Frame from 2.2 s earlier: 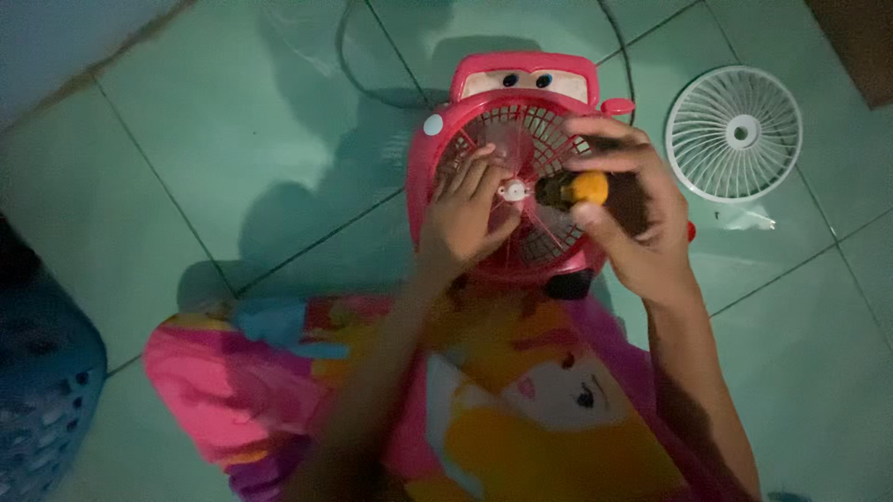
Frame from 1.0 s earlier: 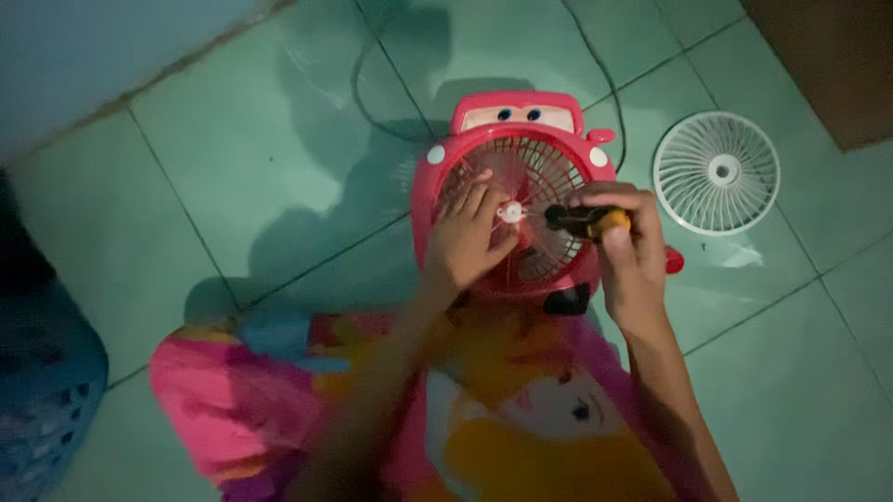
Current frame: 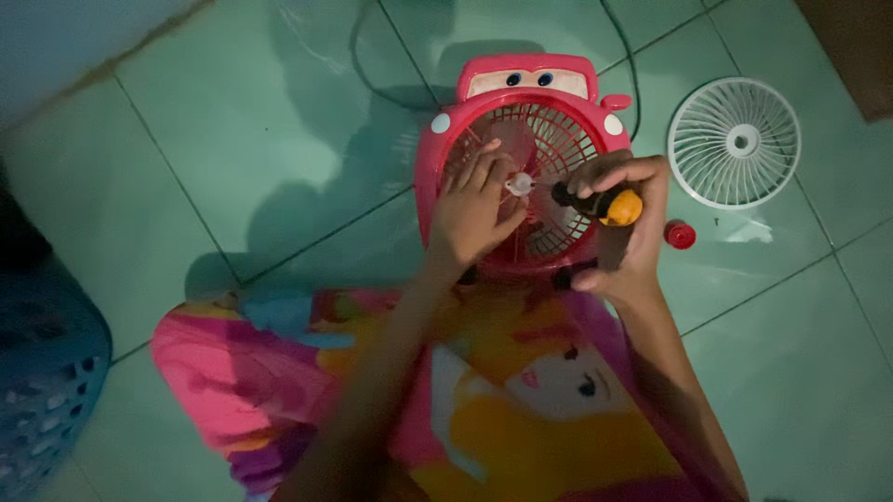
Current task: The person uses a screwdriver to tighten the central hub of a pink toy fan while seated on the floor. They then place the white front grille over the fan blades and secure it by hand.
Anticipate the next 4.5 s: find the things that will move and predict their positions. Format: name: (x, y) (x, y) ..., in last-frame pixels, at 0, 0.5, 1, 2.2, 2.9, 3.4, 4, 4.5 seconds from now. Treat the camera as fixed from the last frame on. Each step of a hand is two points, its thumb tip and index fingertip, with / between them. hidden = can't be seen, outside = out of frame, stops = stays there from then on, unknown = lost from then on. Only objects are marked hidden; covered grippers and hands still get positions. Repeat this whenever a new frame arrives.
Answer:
black and orange screwdriver: (594, 202) (583, 204) (566, 205) (688, 164) (662, 111) (625, 130) (597, 151) (552, 157)
left hand: (523, 208)/(507, 162) (522, 209)/(504, 164) (529, 207)/(506, 159) (523, 206)/(507, 164) (522, 211)/(499, 160) (521, 207)/(505, 163) (560, 211)/(539, 131) (591, 168)/(563, 139)
right hand: (573, 285)/(609, 188) (568, 229)/(585, 197) (529, 205)/(537, 175) (606, 163)/(609, 168) (590, 143)/(552, 150) (549, 159)/(550, 168) (549, 173)/(562, 170) (546, 184)/(561, 171)

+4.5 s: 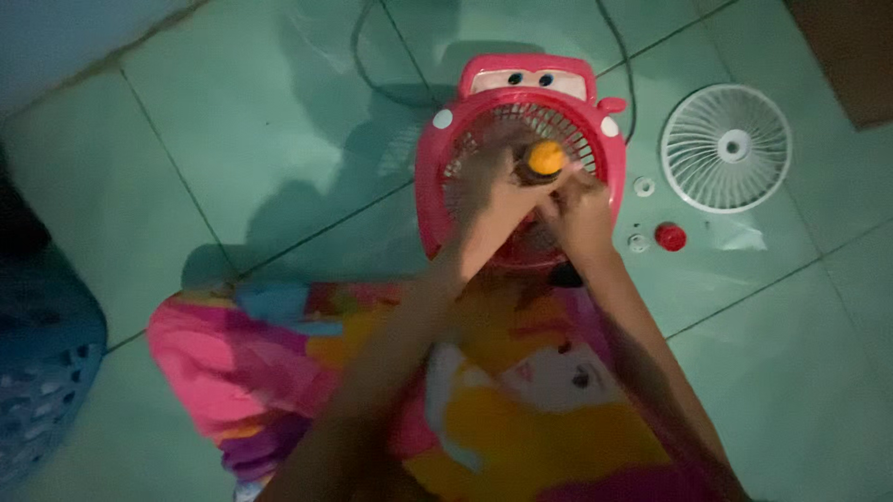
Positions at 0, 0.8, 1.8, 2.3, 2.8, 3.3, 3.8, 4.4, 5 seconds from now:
black and orange screwdriver: (540, 163) (563, 138) (569, 153) (582, 156) (578, 160) (563, 154) (571, 161) (572, 167) (577, 179)
left hand: (576, 173)/(550, 145) (550, 173)/(530, 115) (526, 191)/(502, 154) (506, 200)/(493, 172) (507, 202)/(491, 181) (506, 200)/(489, 185) stops
right hand: (535, 190)/(549, 178) (565, 208)/(579, 103) (599, 147)/(602, 113) (571, 141)/(609, 123) (562, 159)/(605, 125) (583, 154)/(574, 125) (613, 134)/(618, 119) (564, 147)/(609, 127) (561, 168)/(616, 151)

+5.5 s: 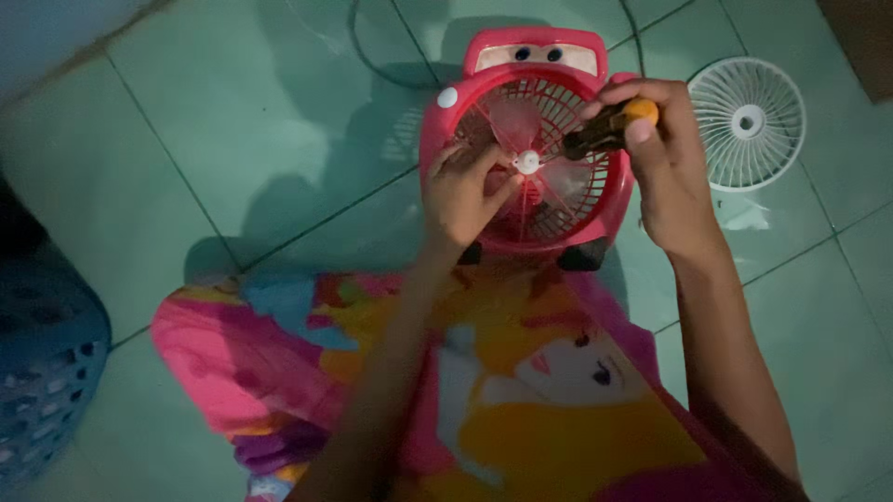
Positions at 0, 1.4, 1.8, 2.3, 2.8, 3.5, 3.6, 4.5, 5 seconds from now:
black and orange screwdriver: (603, 131) (584, 143) (617, 133) (603, 126) (599, 157) (605, 131) (605, 130) (589, 146) (606, 142)
right hand: (636, 121)/(615, 102) (591, 152)/(599, 119) (606, 103)/(651, 94) (606, 122)/(627, 95) (575, 157)/(635, 123) (592, 131)/(647, 104) (595, 118)/(639, 95) (598, 156)/(625, 121) (626, 138)/(641, 117)

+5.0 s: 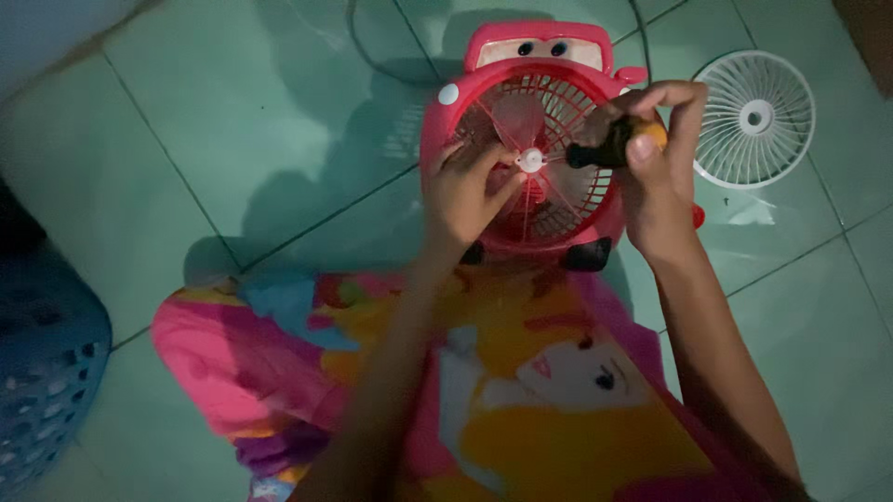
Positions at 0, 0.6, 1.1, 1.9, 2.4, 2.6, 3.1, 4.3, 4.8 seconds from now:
black and orange screwdriver: (610, 146) (602, 149) (595, 162) (567, 159) (565, 153) (564, 155) (563, 157) (567, 144) (589, 143)
left hand: (522, 174)/(509, 159) (524, 176)/(508, 152) (523, 177)/(501, 162) (461, 223)/(498, 161) (489, 212)/(514, 161) (516, 179)/(515, 163) (490, 222)/(489, 155) (478, 213)/(478, 146) (469, 223)/(480, 158)
right hand: (631, 143)/(646, 121) (632, 153)/(610, 129) (577, 166)/(610, 136) (649, 147)/(578, 125) (578, 127)/(593, 90) (591, 161)/(595, 92) (572, 162)/(590, 124) (593, 163)/(597, 117) (610, 166)/(653, 108)

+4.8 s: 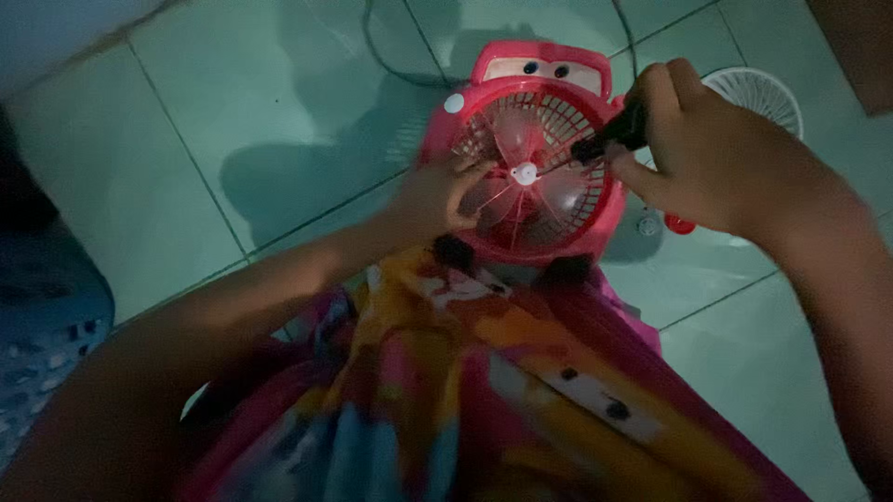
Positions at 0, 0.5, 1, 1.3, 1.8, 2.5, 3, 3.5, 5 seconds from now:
black and orange screwdriver: (606, 139) (584, 148) (601, 139) (586, 145) (590, 135) (595, 149) (594, 137) (589, 139) (602, 149)
left hand: (481, 220)/(494, 157) (479, 263)/(491, 164) (479, 268)/(488, 162) (484, 271)/(498, 160) (489, 259)/(502, 151) (485, 258)/(489, 160) (485, 262)/(493, 159) (491, 266)/(491, 153) (477, 263)/(494, 151)
right hand: (625, 161)/(667, 108) (597, 136)/(619, 83) (598, 153)/(613, 121) (593, 136)/(610, 106) (572, 155)/(603, 106) (596, 168)/(602, 126) (596, 154)/(612, 117) (598, 144)/(638, 95) (618, 133)/(655, 98)

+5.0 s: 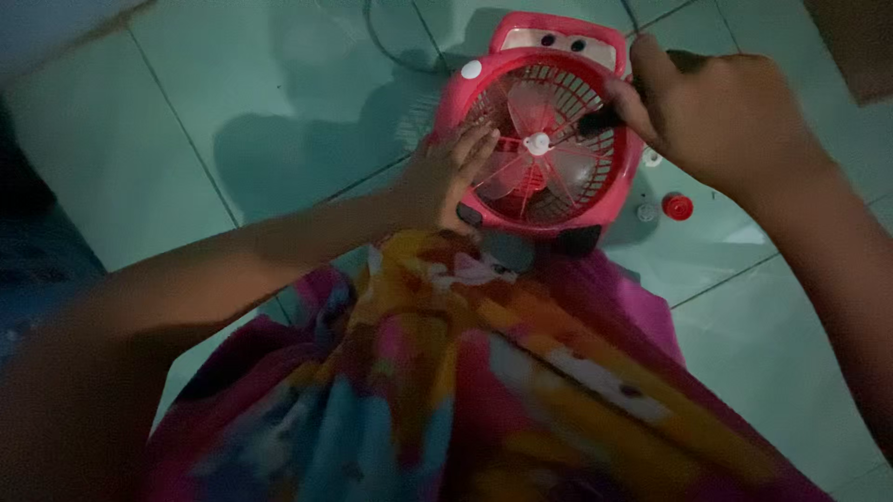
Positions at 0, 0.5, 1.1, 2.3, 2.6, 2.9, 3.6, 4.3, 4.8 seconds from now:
right hand: (617, 105)/(655, 69) (630, 129)/(607, 89) (576, 74)/(643, 78) (618, 151)/(641, 85) (612, 104)/(655, 61) (608, 77)/(649, 86) (596, 129)/(643, 93) (616, 150)/(652, 95) (592, 97)/(628, 78)

